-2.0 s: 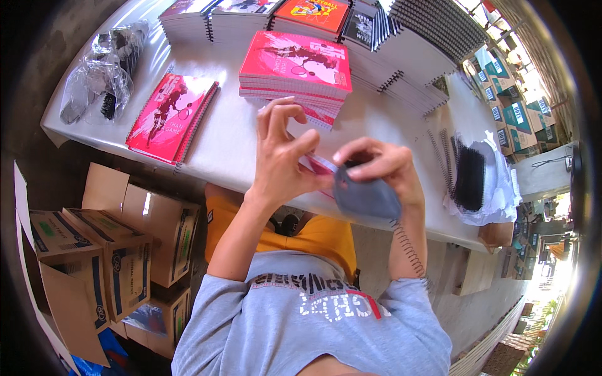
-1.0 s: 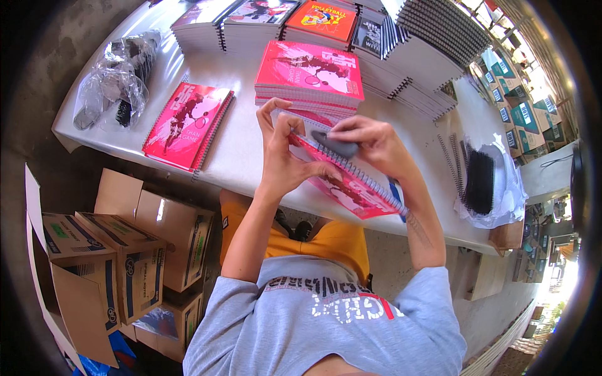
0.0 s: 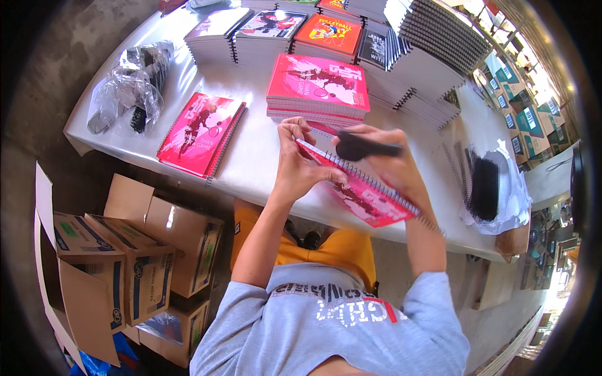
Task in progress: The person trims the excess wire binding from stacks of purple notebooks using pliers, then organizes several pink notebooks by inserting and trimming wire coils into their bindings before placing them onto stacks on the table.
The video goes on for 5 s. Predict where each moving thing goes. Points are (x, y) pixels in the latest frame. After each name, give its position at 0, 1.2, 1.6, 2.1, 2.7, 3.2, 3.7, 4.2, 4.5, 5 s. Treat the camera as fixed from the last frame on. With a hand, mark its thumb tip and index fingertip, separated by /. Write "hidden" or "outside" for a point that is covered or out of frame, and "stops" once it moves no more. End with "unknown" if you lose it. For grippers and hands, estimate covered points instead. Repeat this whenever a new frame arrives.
pink tennis notebook: (362, 191) (368, 193) (355, 182) (339, 148) (344, 145) (311, 159) (153, 171) (179, 114) (206, 133) (201, 130)
black rubber coil tool: (365, 148) (363, 142) (409, 139) stops
blue-handled pliers: (402, 201) (402, 201) (402, 201) (378, 204) (345, 209) (411, 202) stops
black wire coil: (373, 184) (374, 184) (366, 157) (348, 131) (351, 131) (311, 124) (157, 133) (227, 118) (234, 153) (225, 140)
left hand: (348, 175)/(302, 130) (350, 171)/(318, 137) (329, 143)/(322, 142) (319, 159)/(313, 136) (317, 170)/(324, 142) (239, 152)/(239, 139) (103, 193)/(82, 184) (104, 81)/(89, 64) (156, 140)/(146, 132) (173, 141)/(158, 136)
right hand: (353, 156)/(334, 137) (356, 146)/(342, 130) (415, 154)/(421, 134) (372, 207)/(380, 179) (348, 209)/(334, 186) (385, 185)/(405, 163) (186, 123)/(194, 46) (162, 73)/(182, 47) (224, 113)/(249, 81) (287, 71)/(305, 54)

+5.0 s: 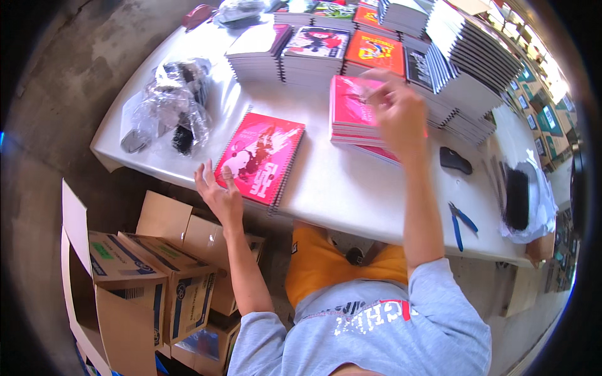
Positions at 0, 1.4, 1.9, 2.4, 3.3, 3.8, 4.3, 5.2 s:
pink tennis notebook: (359, 103) (389, 187) (386, 187) (388, 189) (391, 191) (391, 199) (386, 188) (394, 199)
black rubber coil tool: (455, 161) (455, 161) (455, 161) (455, 161) (455, 161) (504, 209) (459, 241) (431, 225)
black wire coil: hidden (487, 173) (483, 204) (468, 205) (469, 227) (465, 247) (478, 240) (472, 238)
left hand: (232, 164)/(213, 157) (433, 198)/(433, 192) (430, 206)/(434, 194) (440, 209)/(438, 196) (438, 216)/(420, 198) (439, 222)/(416, 206) (437, 220)/(424, 182) (417, 209)/(394, 185)
right hand: (360, 99)/(373, 80) (490, 182)/(495, 171) (482, 203)/(480, 188) (459, 210)/(459, 199) (467, 196)/(459, 183) (470, 205)/(474, 191) (459, 211)/(453, 203) (444, 199)/(428, 186)

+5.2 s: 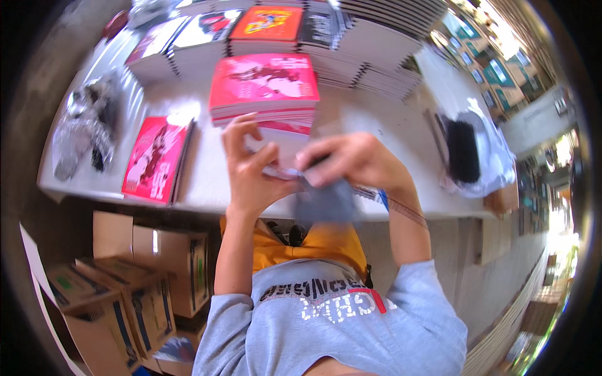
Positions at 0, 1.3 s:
pink tennis notebook: (287, 175) (314, 193)
black rubber coil tool: (325, 197) (230, 187)
black wire coil: (386, 202) (315, 200)
left hand: (308, 181)/(268, 162) (282, 191)/(221, 144)
right hand: (337, 164)/(308, 154) (280, 164)/(251, 155)

